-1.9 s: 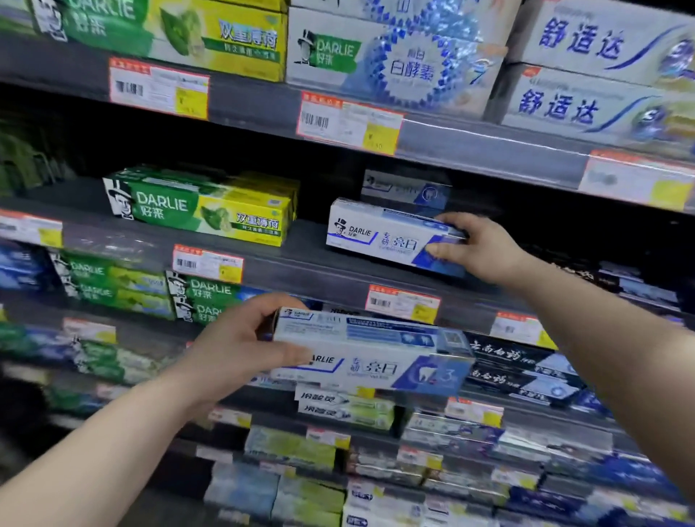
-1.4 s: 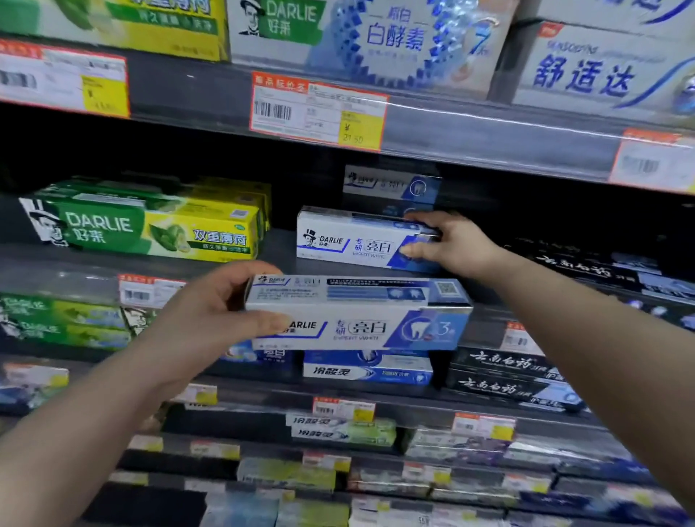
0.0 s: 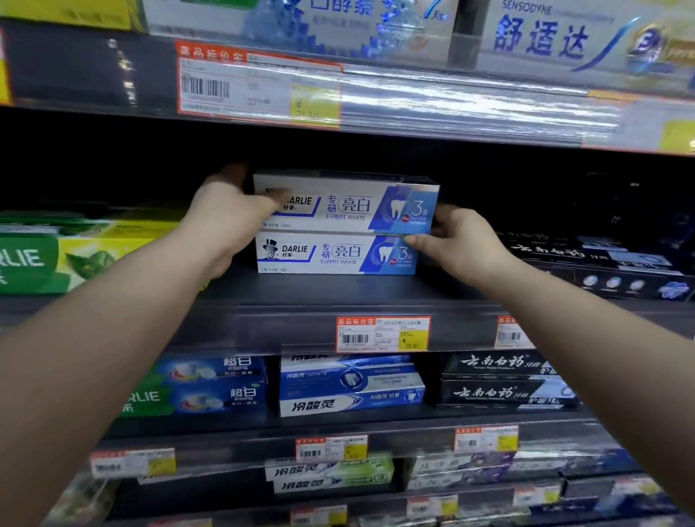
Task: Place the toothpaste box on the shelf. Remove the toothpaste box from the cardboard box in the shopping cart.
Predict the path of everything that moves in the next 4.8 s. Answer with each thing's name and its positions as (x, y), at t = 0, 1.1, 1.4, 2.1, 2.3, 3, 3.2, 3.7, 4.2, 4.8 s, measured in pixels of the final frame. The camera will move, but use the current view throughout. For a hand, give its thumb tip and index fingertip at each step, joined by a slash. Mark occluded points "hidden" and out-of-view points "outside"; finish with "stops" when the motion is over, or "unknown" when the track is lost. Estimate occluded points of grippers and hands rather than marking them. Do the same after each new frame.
white and blue Darlie toothpaste box: (337, 253) (347, 244) (348, 243) (352, 248) stops
left hand: (289, 191)/(278, 174) (302, 220)/(283, 212) (301, 221)/(286, 214) (273, 281)/(253, 267) (176, 418)/(145, 373) unknown
right hand: (402, 235)/(402, 215) (402, 220)/(411, 234) (401, 221)/(411, 237) (381, 277)/(381, 230) (274, 376)/(270, 299) unknown

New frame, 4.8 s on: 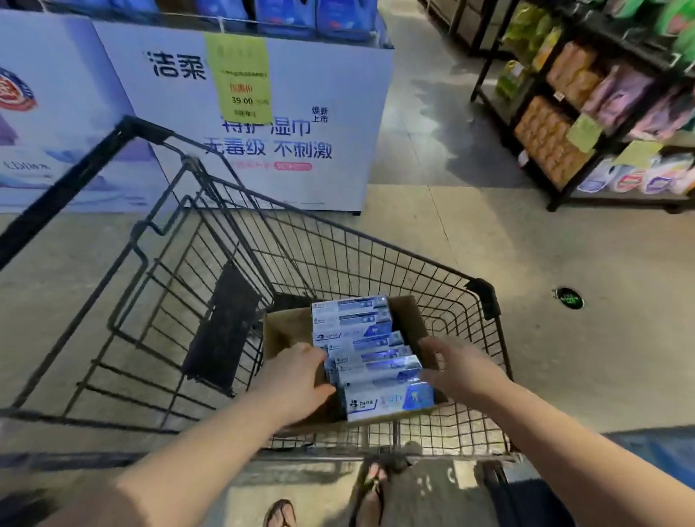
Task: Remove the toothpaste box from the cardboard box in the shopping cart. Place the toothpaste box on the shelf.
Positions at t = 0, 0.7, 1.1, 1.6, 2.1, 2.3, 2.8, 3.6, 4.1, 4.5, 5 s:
white and blue Darlie toothpaste box: (352, 325) (352, 325) (352, 330) (397, 303) (399, 294) (405, 286) (538, 368) hidden hidden hidden hidden
white and blue Darlie toothpaste box: (349, 306) (349, 306) (349, 306) (347, 308) (351, 317) (366, 325) (442, 412) hidden hidden hidden hidden
left hand: (341, 382)/(334, 348) (339, 330)/(331, 312) (333, 332)/(324, 315) (332, 319)/(314, 288) (334, 327)/(330, 310) (341, 334)/(339, 312) (399, 403)/(416, 357) unknown
right hand: (418, 367)/(413, 339) (380, 328)/(374, 304) (374, 334)/(373, 311) (418, 317)/(419, 297) (422, 309)/(423, 289) (428, 302)/(432, 281) (592, 427)/(618, 392) unknown

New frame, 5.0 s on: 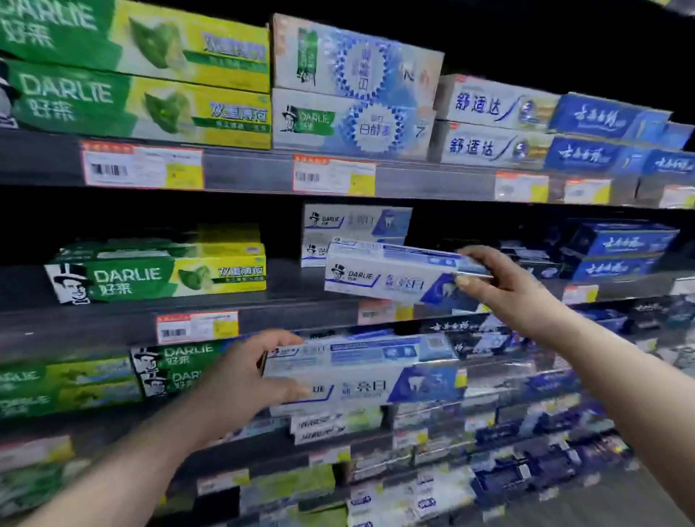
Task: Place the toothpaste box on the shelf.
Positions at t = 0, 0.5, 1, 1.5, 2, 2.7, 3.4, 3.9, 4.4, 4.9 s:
white and blue Darlie toothpaste box: (407, 275) (376, 261) (366, 255) (366, 264) (366, 264) (357, 263) (350, 259) (342, 253) (342, 253) hidden
white and blue Darlie toothpaste box: (361, 372) (367, 320) (352, 299) (350, 226) (350, 220) (349, 222) (346, 221) (339, 218) (339, 218) hidden
left hand: (312, 383)/(309, 340) (358, 334)/(345, 301) (362, 316)/(338, 282) (336, 240)/(335, 216) (339, 224)/(314, 190) (322, 246)/(308, 252) (323, 247)/(310, 245) (314, 294)/(294, 276) outside unknown
right hand: (449, 274)/(450, 252) (401, 256)/(396, 240) (397, 262)/(406, 236) (431, 244)/(433, 216) (413, 252)/(413, 223) (400, 244)/(400, 244) (396, 244)/(397, 241) (390, 272)/(386, 242) outside/(138, 501) unknown

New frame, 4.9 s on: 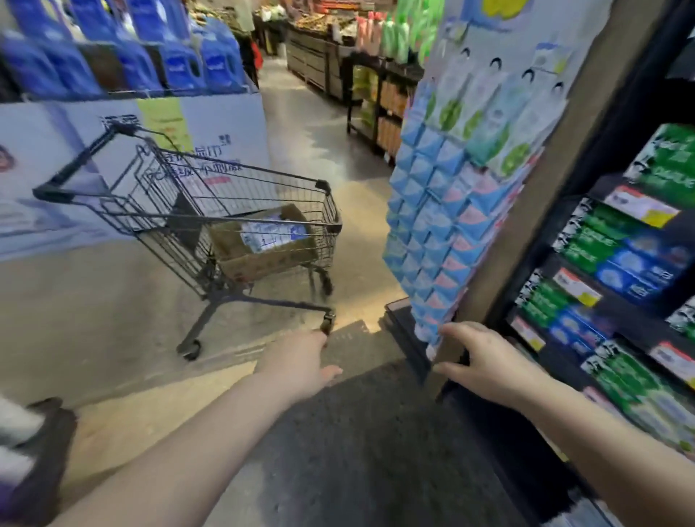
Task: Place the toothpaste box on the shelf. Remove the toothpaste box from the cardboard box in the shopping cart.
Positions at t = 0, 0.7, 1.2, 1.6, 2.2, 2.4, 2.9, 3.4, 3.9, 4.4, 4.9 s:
white and blue Darlie toothpaste box: hidden (283, 238) (283, 238) (283, 238) (283, 238) (284, 238) (285, 236) (290, 204) (284, 181) (299, 139) (383, 195)
white and blue Darlie toothpaste box: hidden hidden (278, 232) (278, 232) (278, 232) (278, 232) (278, 232) (281, 234) (274, 201) (277, 164) (341, 223)
left hand: (345, 367)/(327, 345) (262, 225)/(251, 219) (231, 186)/(226, 182) (240, 192)/(238, 191) (261, 216)/(257, 216) (261, 219)/(258, 220) (258, 227)/(256, 226) (268, 239)/(264, 236) (258, 204)/(260, 198) (256, 154)/(265, 158) (314, 196)/(337, 204)
right hand: (429, 362)/(433, 322) (309, 215)/(307, 202) (271, 187)/(274, 180) (280, 193)/(284, 191) (292, 224)/(289, 221) (293, 229)/(291, 225) (296, 225)/(293, 224) (299, 201)/(299, 198) (296, 180)/(294, 172) (303, 134)/(321, 139) (359, 178)/(416, 202)

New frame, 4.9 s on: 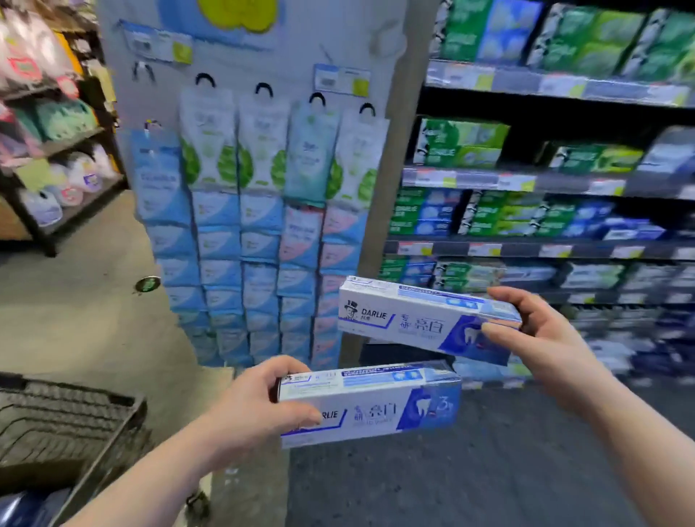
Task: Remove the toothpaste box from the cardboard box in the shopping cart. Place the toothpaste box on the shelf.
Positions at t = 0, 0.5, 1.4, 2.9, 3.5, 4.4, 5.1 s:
white and blue Darlie toothpaste box: (429, 319) outside outside (687, 165) (676, 161) (692, 165) (688, 163)
white and blue Darlie toothpaste box: (369, 402) outside outside outside (694, 178) (666, 147) (665, 146)
left hand: (318, 425)/(312, 388) outside outside outside outside (667, 153)/(653, 149) (662, 153)/(664, 161)
right hand: (492, 336)/(479, 296) outside outside outside outside outside outside/(693, 158)

